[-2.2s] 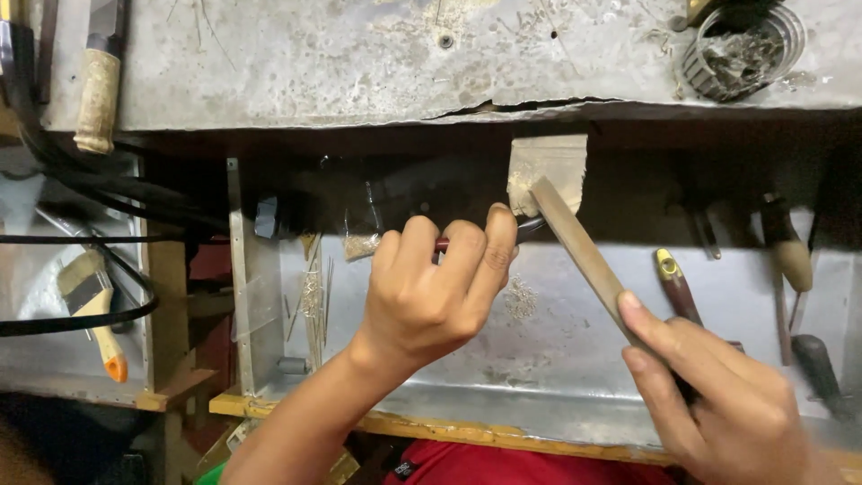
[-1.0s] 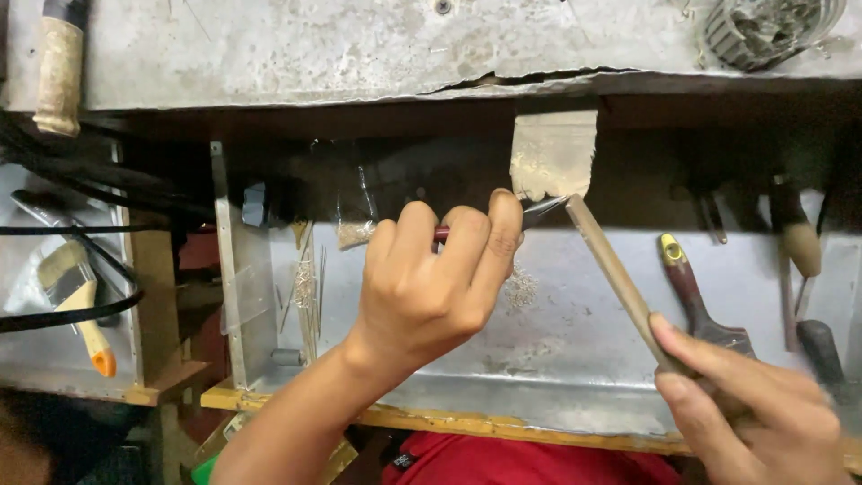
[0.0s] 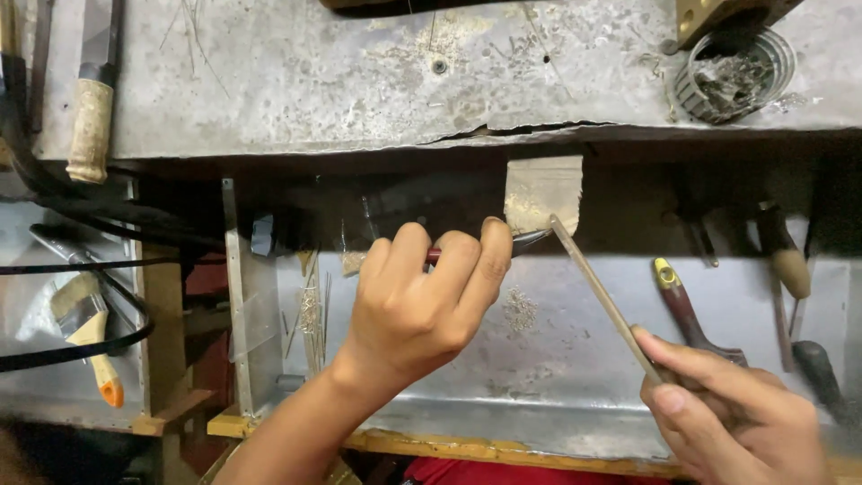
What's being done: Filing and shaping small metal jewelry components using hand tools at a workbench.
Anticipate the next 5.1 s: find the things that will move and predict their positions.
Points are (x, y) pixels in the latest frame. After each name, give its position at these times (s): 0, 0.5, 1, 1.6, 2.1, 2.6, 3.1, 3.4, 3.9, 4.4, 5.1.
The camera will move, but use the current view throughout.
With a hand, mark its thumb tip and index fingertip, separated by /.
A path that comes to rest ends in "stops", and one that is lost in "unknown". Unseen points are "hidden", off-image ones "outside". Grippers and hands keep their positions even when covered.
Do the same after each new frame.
flat metal hand file: (628, 337) (650, 329) (591, 277) (587, 275) (576, 272) (587, 284) (608, 327) (653, 295) (667, 279) (650, 279) (648, 271)
red-handled needle-nose pliers: (471, 249) (473, 248) (475, 250) (479, 250) (480, 252) (481, 252) (481, 255) (481, 260) (516, 328) (503, 348) (504, 344)
tiny metal jewelry piece: (551, 230) (555, 232) hidden hidden hidden hidden hidden (563, 242) (594, 309) (580, 327) (581, 323)
left hand: (470, 231)/(489, 231) (457, 236)/(486, 232) (488, 233)/(486, 236) (480, 235)/(492, 231) (472, 240)/(489, 234) (471, 233)/(489, 238) (471, 230)/(488, 242) (462, 242)/(488, 249) (536, 336)/(552, 289) (529, 349)/(549, 310) (531, 347)/(551, 308)
right hand: (657, 395)/(642, 330) (678, 394)/(666, 327) (623, 339)/(618, 291) (622, 340)/(616, 290) (601, 337)/(601, 286) (609, 344)/(611, 300) (626, 384)/(630, 325) (661, 344)/(673, 281) (598, 310)/(583, 303) (587, 329)/(582, 320) (584, 324)/(581, 314)

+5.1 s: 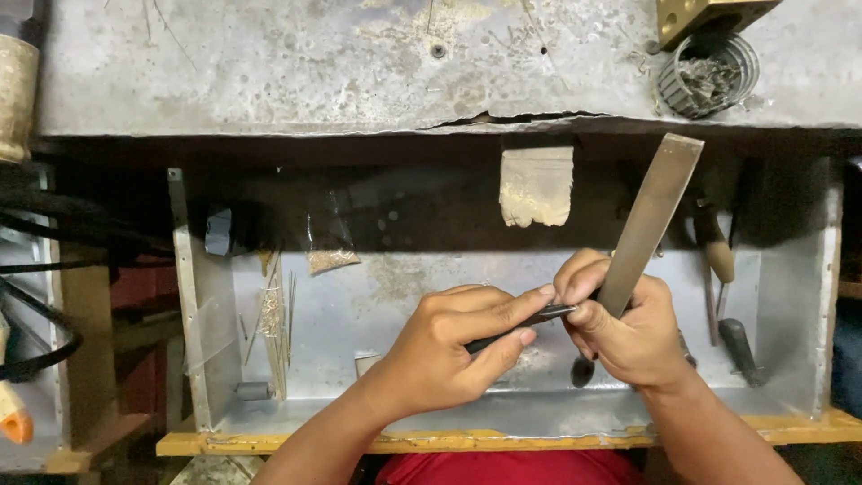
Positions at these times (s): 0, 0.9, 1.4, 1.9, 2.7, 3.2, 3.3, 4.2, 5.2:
flat metal hand file: (633, 256) (639, 257) (632, 259) (637, 259) (649, 257) (672, 271) (676, 270) (632, 301) (607, 326)
red-handled needle-nose pliers: (504, 331) (505, 313) (501, 326) (502, 327) (513, 323) (519, 324) (520, 325) (482, 274) (473, 250)
tiny metal jewelry piece: (575, 307) (571, 299) (565, 293) (567, 298) (574, 307) (578, 317) (579, 316) (550, 242) (549, 221)
left hand: (529, 333)/(548, 293) (498, 302)/(546, 282) (498, 330)/(544, 280) (497, 328)/(546, 285) (498, 324)/(549, 292) (514, 311)/(555, 295) (511, 311)/(556, 294) (505, 277)/(500, 234) (521, 258)/(492, 220)
right hand: (577, 308)/(570, 300) (572, 302)/(569, 299) (568, 300)/(556, 283) (568, 301)/(568, 291) (575, 301)/(572, 300) (579, 309)/(582, 308) (579, 308)/(583, 308) (640, 362)/(657, 284) (646, 389)/(624, 326)

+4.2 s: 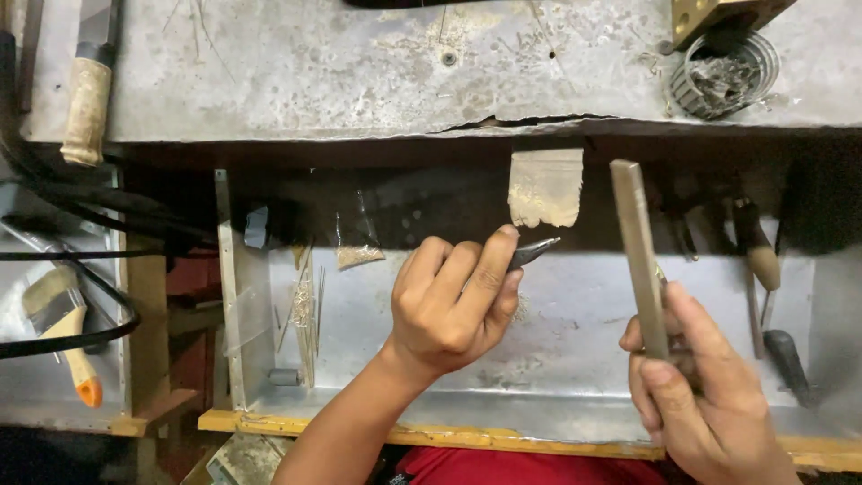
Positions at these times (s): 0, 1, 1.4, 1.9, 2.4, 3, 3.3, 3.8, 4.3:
flat metal hand file: (649, 303) (626, 329) (616, 330) (642, 301) (616, 310) (769, 302) (754, 291) (687, 278) (641, 305)
red-handled needle-nose pliers: (490, 269) (479, 246) (479, 251) (490, 263) (483, 252) (523, 309) (529, 356) (525, 357) (477, 249)
tiny metal jewelry piece: (558, 240) (553, 218) (552, 223) (561, 230) (583, 258) (609, 291) (625, 344) (613, 351) (555, 224)
left hand: (512, 273)/(509, 232) (523, 254)/(500, 217) (520, 253)/(506, 220) (519, 261)/(512, 229) (472, 248)/(531, 200) (546, 317)/(571, 270) (546, 355)/(589, 320) (517, 354)/(581, 325) (514, 257)/(522, 201)
right hand: (656, 366)/(676, 287) (663, 394)/(643, 330) (642, 386)/(629, 330) (657, 372)/(654, 298) (638, 378)/(630, 319) (653, 333)/(650, 312) (647, 338)/(629, 334) (624, 334)/(608, 339) (659, 372)/(656, 292)

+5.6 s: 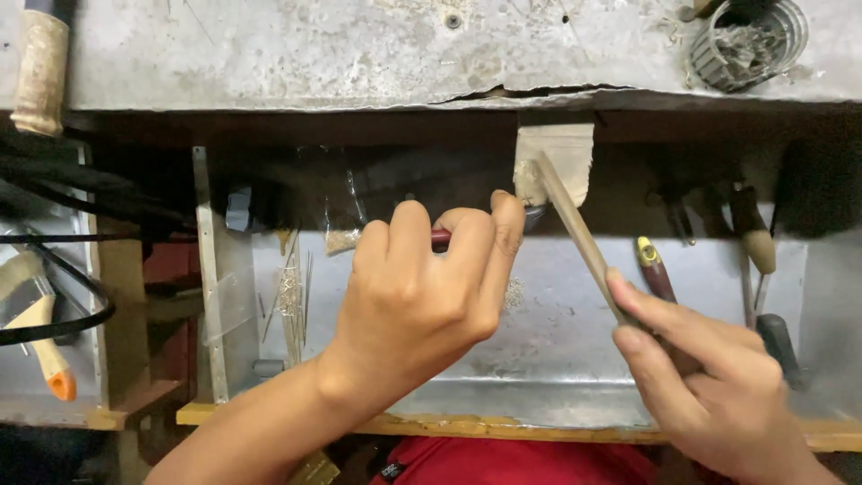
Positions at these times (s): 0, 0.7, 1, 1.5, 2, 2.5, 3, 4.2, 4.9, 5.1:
flat metal hand file: (606, 280) (589, 254) (619, 301) (635, 258) (592, 245) (587, 250) (610, 281) (743, 264) (671, 271) (621, 300)
red-handled needle-nose pliers: (471, 232) (474, 231) (475, 227) (476, 228) (473, 233) (476, 237) (478, 233) (526, 333) (467, 233) (474, 230)
tiny metal jewelry piece: hidden hidden (559, 203) (557, 204) hidden hidden hidden (616, 310) (552, 198) (563, 201)
left hand: (494, 188)/(479, 233) (489, 190)/(487, 221) (486, 188)/(487, 218) (491, 186)/(483, 227) (496, 188)/(479, 239) (496, 192)/(480, 238) (494, 185)/(477, 243) (518, 335)/(585, 286) (517, 232)/(492, 206) (521, 226)/(500, 201)
right hand: (627, 333)/(626, 282) (609, 312)/(604, 263) (653, 367)/(629, 306) (655, 328)/(646, 255) (612, 302)/(605, 255) (608, 308)/(597, 264) (621, 340)/(622, 293) (615, 309)/(619, 299) (676, 335)/(675, 238) (652, 357)/(630, 296)

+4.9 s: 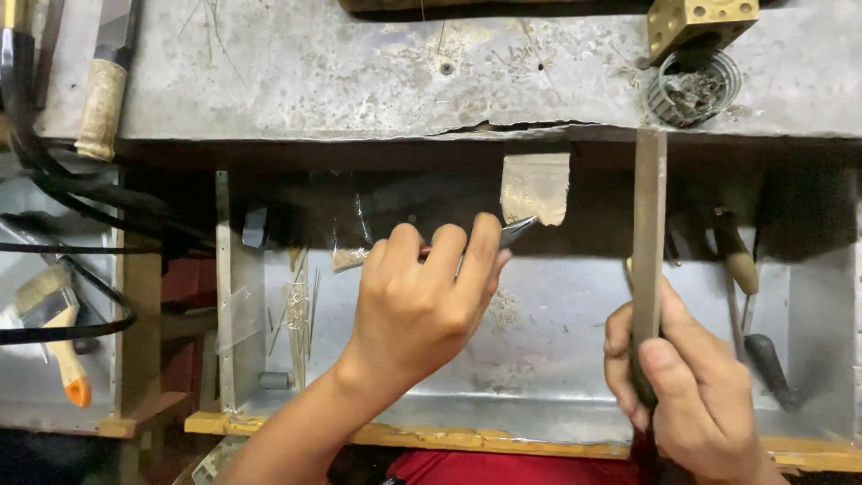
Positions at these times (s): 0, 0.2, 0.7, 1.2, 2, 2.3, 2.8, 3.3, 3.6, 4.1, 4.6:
flat metal hand file: (646, 286) (605, 313) (598, 304) (616, 328) (570, 258) (617, 327) (623, 304) (632, 281) (602, 306) (610, 333) (699, 243)
red-handled needle-nose pliers: (461, 248) (467, 246) (475, 244) (475, 241) (473, 244) (471, 242) (471, 244) (475, 242) (476, 240) (476, 241) (498, 295)
tiny metal jewelry piece: (535, 218) (544, 221) (546, 219) (548, 218) (543, 220) (542, 221) (542, 224) (549, 222) (548, 217) (547, 220) (571, 272)
left hand: (505, 247)/(483, 225) (507, 242)/(490, 221) (483, 217)/(477, 238) (482, 211)/(471, 250) (471, 221)/(473, 243) (474, 214)/(470, 244) (471, 216)/(468, 261) (465, 220)/(478, 236) (476, 214)/(480, 234) (477, 218)/(478, 238) (528, 304)/(524, 274)
right hand: (652, 343)/(650, 256) (633, 366)/(613, 310) (620, 357)/(611, 305) (647, 384)/(629, 324) (588, 313)/(583, 267) (637, 376)/(635, 322) (641, 350)/(640, 304) (650, 333)/(647, 274) (627, 363)/(609, 304) (642, 380)/(610, 328) (601, 284)/(592, 266)

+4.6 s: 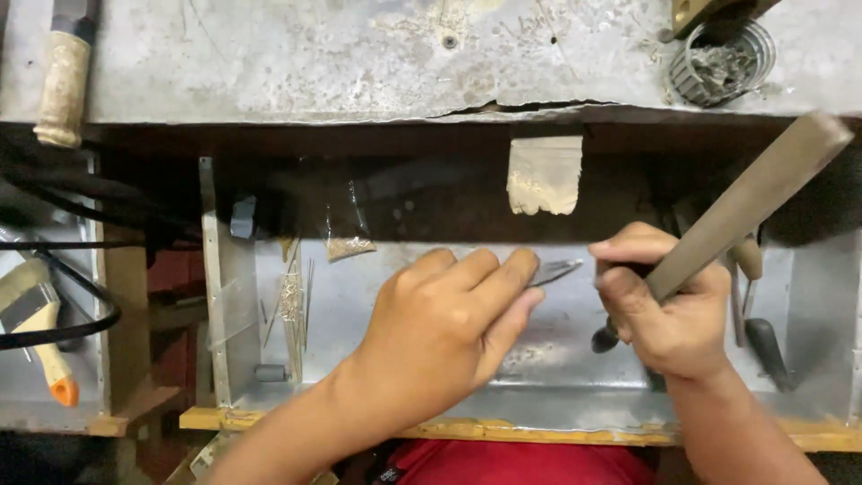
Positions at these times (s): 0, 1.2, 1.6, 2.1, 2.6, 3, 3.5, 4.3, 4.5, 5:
flat metal hand file: (714, 229) (699, 270) (725, 281) (681, 270) (635, 258) (617, 315) (599, 288) (567, 239) (631, 294) (583, 241)
red-handled needle-nose pliers: (501, 287) (509, 348) (517, 345) (512, 349) (494, 268) (482, 235) stops
tiny metal jewelry piece: (579, 263) (583, 314) (588, 311) (586, 323) (561, 236) (552, 212) stops
left hand: (534, 296)/(529, 265) (544, 349)/(565, 310) (543, 346)/(564, 309) (538, 350)/(552, 312) (527, 276)/(498, 251) (520, 239)/(482, 230) (522, 245)/(473, 233) stops
right hand: (608, 273)/(598, 254) (580, 316)/(585, 308) (586, 316)/(598, 308) (586, 318)/(573, 316) (637, 311)/(652, 230) (646, 372)/(613, 302) (624, 344)/(615, 286) (597, 299)/(591, 241) (649, 335)/(643, 282) (610, 298)/(605, 241)

